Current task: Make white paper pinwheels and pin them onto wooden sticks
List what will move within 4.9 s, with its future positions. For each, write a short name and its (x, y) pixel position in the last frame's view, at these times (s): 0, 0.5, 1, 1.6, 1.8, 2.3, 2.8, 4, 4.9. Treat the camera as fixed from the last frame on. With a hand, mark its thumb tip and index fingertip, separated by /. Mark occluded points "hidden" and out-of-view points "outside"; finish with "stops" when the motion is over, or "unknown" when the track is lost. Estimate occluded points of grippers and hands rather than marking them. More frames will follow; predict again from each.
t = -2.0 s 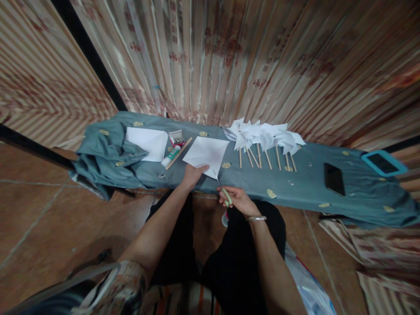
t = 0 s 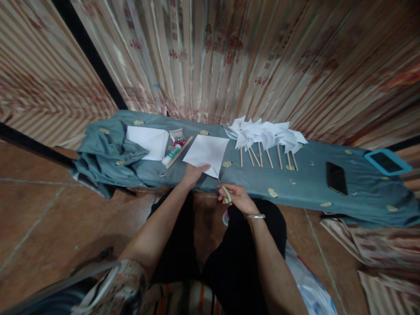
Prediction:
scissors with green and pink handles: (223, 189) (223, 187) (222, 188) (222, 187) (222, 187) (221, 188) (221, 186) (219, 185) (216, 181)
right hand: (218, 190)/(215, 189) (217, 188)/(214, 187) (217, 189)/(214, 187) (217, 188)/(214, 187) (216, 188)/(214, 187) (216, 188)/(214, 188) (215, 185)/(212, 188) (214, 186)/(212, 186) (209, 182)/(207, 183)

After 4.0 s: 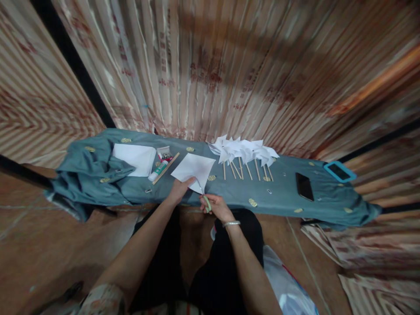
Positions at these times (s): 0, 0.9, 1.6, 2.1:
white creased paper square: (194, 171) (190, 168) (188, 165) (187, 165)
scissors with green and pink handles: (205, 199) (201, 195) (196, 192) (197, 193)
right hand: (199, 200)/(198, 201) (195, 196)/(194, 198) (190, 190)/(190, 194) (192, 190)/(192, 193)

